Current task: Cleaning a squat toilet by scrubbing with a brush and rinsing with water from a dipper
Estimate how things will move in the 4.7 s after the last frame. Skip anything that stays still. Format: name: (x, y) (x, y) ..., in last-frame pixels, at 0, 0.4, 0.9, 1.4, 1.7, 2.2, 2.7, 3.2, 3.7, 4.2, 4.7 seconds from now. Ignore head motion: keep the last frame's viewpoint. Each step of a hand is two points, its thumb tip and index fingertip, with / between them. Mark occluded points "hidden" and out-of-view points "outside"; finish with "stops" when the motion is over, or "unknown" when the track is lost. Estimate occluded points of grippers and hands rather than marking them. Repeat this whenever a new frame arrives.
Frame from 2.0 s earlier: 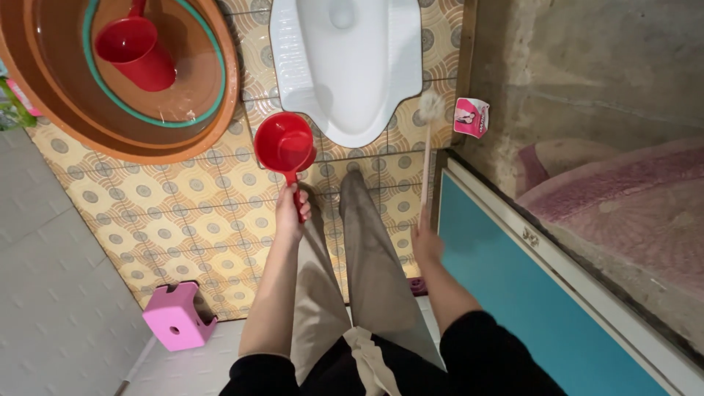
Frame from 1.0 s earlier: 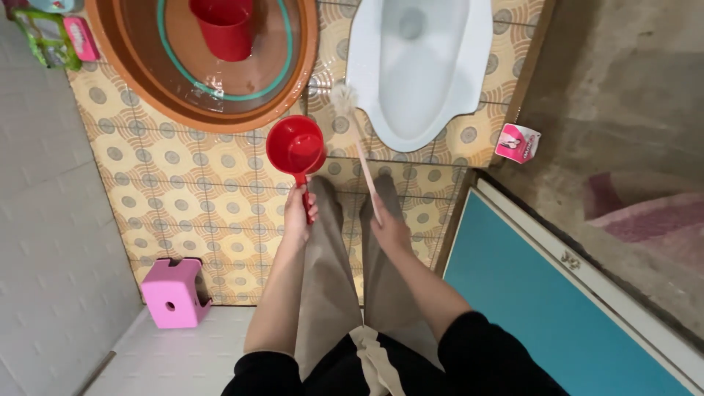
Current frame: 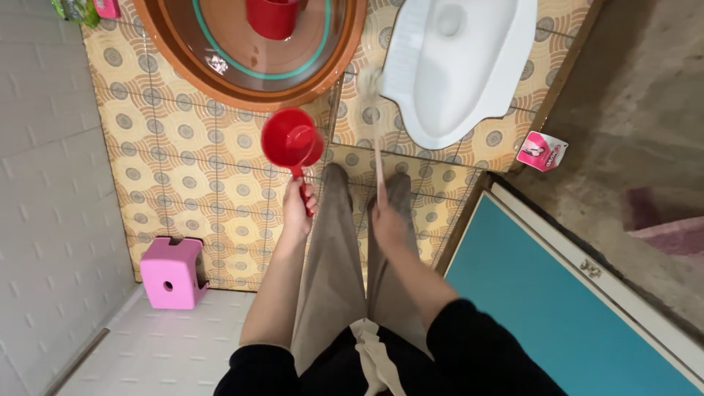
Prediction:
red plastic dipper: (290, 142) (294, 137) (290, 137) (306, 140) (320, 137) (324, 131) (330, 139) (336, 150) (357, 143) (346, 142) (333, 142)
long-handled toilet brush: (377, 137) (409, 36) (379, 147) (405, 42) (376, 136) (405, 61) (394, 151) (447, 64) (425, 144) (393, 105) (395, 186)
left hand: (301, 177)/(305, 175) (306, 180)/(308, 179) (305, 182)/(307, 180) (316, 189)/(320, 184) (324, 183)/(328, 177) (327, 179)/(331, 175) (333, 184)/(338, 178) (338, 192)/(345, 186) (357, 184)/(361, 180) (348, 182)/(350, 180) (337, 182)/(338, 181)
right hand: (374, 205)/(378, 182) (402, 95)/(410, 68) (385, 215)/(387, 188) (407, 91)/(412, 63) (377, 206)/(380, 183) (400, 110)/(401, 99) (422, 214)/(419, 200) (444, 124)/(450, 104) (441, 215)/(442, 187) (414, 170)/(412, 148) (429, 239)/(423, 230)

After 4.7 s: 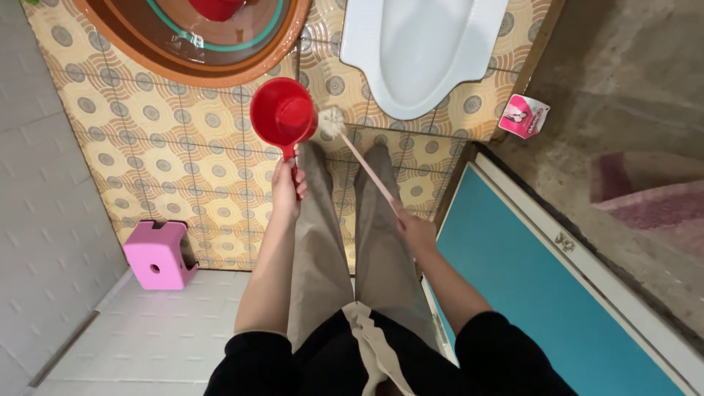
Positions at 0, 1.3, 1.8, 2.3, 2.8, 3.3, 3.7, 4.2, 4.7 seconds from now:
red plastic dipper: (284, 116) (281, 121) (291, 118) (305, 116) (304, 119) (310, 120) (290, 107) (270, 104) (287, 102)
long-handled toilet brush: (361, 161) (370, 131) (427, 168) (454, 171) (366, 170) (388, 115) outside outside outside
left hand: (292, 159)/(293, 158) (290, 162)/(292, 162) (299, 160)/(299, 160) (308, 156)/(308, 155) (308, 159)/(312, 157) (316, 159)/(318, 162) (297, 147)/(301, 150) (276, 142)/(281, 141) (294, 141)/(296, 143)
right hand: (397, 215)/(392, 206) (400, 198)/(396, 175) (461, 226)/(461, 211) (470, 230)/(476, 218) (402, 202)/(406, 198) (427, 165)/(427, 159) (398, 59)/(402, 45) (497, 21)/outside (406, 7)/outside

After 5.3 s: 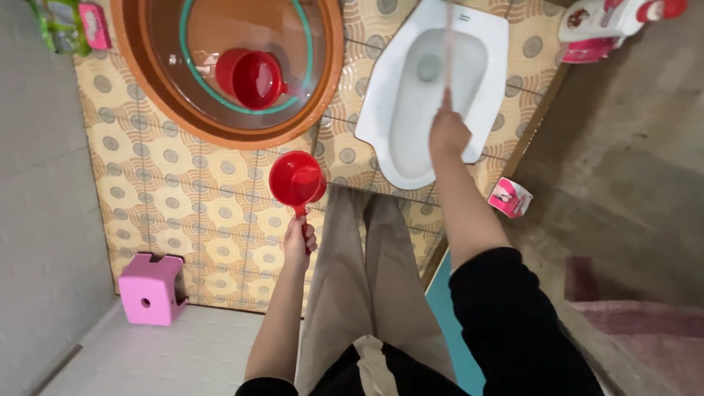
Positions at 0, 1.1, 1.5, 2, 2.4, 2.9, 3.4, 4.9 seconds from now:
red plastic dipper: (297, 181) (292, 184) (299, 188) (309, 186) (330, 178) (341, 178) (339, 177) (345, 180)
long-handled toilet brush: (449, 46) (454, 56) (394, 56) (512, 92) (517, 102) (532, 147) (513, 156) (532, 143)
left hand: (304, 216)/(305, 217) (299, 221)/(304, 215) (305, 224)/(310, 219) (312, 221)/(317, 215) (327, 215)/(333, 211) (336, 211)/(340, 211) (335, 212)/(338, 211) (339, 215)/(343, 214)
right hand: (443, 112)/(448, 91) (467, 114)/(463, 79) (419, 113)/(410, 77) (506, 144)/(515, 110) (511, 149)/(515, 127) (512, 210)/(519, 195) (498, 226)/(502, 210) (521, 203)/(520, 186)

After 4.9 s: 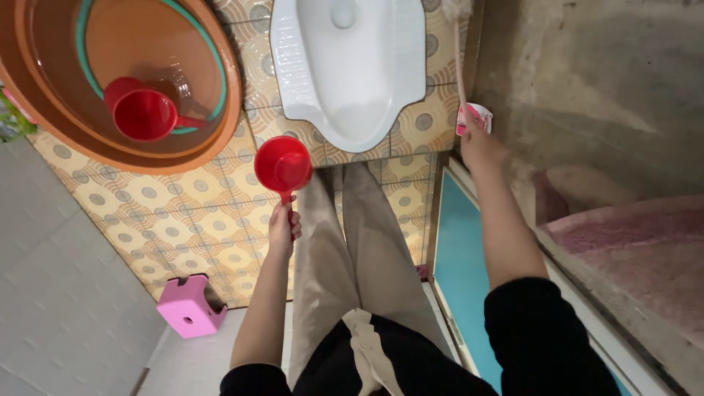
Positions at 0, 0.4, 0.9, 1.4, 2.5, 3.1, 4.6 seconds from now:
red plastic dipper: (283, 167) (284, 170) (278, 169) (324, 127) (183, 145) (202, 110) outside
long-handled toilet brush: (460, 57) (466, 40) (467, 29) (457, 62) (446, 72) (445, 69) (453, 75)
left hand: (288, 203)/(293, 200) (290, 207)/(296, 202) (288, 203)/(294, 200) (334, 156)/(335, 153) (204, 159)/(204, 159) (214, 125)/(215, 126) (355, 48)/(361, 45)
right hand: (467, 130)/(464, 110) (474, 85)/(467, 56) (477, 90)/(476, 66) (463, 141)/(463, 117) (454, 149)/(456, 131) (441, 152)/(450, 133) (455, 145)/(454, 135)

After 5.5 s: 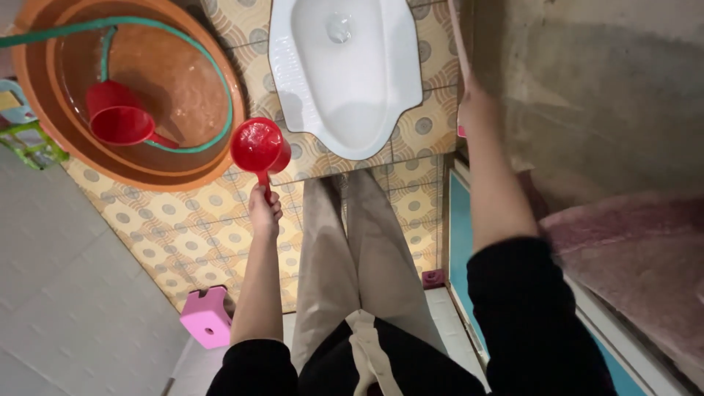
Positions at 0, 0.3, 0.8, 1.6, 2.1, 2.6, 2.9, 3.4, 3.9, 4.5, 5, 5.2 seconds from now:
red plastic dipper: (260, 148) (270, 150) (284, 168) (282, 150) (275, 151) (274, 162) (276, 153) (275, 152) (276, 162) (281, 161) (277, 164) (268, 164)
long-handled toilet brush: (459, 38) (452, 121) (462, 100) (446, 76) (438, 121) (445, 74) (444, 177) (453, 80) (434, 195) (435, 79) (438, 143) (429, 63)
left hand: (263, 185)/(268, 184) (271, 182)/(277, 185) (285, 190)/(290, 197) (286, 174)/(287, 189) (276, 180)/(284, 198) (275, 188)/(283, 207) (276, 182)/(284, 200) (276, 180)/(282, 197) (274, 189)/(281, 207) (280, 187)/(288, 206) (277, 192)/(284, 210) (271, 192)/(278, 209)
right hand: (468, 100)/(465, 73) (450, 188)/(450, 184) (462, 165)/(465, 148) (450, 139)/(453, 114) (436, 183)/(442, 171) (453, 134)/(453, 116) (438, 244)/(443, 225) (451, 132)/(459, 110) (424, 249)/(429, 247) (440, 123)/(441, 105) (434, 209)/(444, 193) (432, 117)/(436, 93)

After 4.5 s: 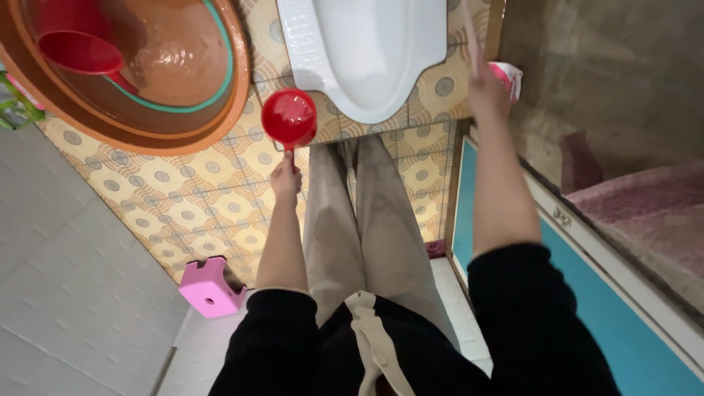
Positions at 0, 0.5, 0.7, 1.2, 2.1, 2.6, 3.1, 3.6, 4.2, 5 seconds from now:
red plastic dipper: (289, 120) (284, 123) (274, 122) (298, 119) (269, 134) (261, 131) (264, 137) (264, 142) stops
long-handled toilet brush: (470, 27) (462, 104) (464, 8) (452, 6) outside outside outside (316, 111) (310, 43) (321, 118)
left hand: (288, 149)/(297, 170) (284, 155)/(292, 174) (278, 154)/(285, 173) (299, 148)/(308, 168) (274, 158)/(290, 177) (270, 160)/(284, 176) (275, 165)/(289, 180) (272, 168)/(286, 183) (270, 170)/(284, 185) (268, 172)/(282, 189)
right hand: (471, 80)/(473, 59) (453, 176)/(464, 159) (461, 72)/(468, 45) (453, 85)/(461, 67) (362, 13)/(370, 1) outside (340, 9)/outside (369, 154)/(368, 137) (389, 22)/(372, 13) (363, 165)/(369, 154)

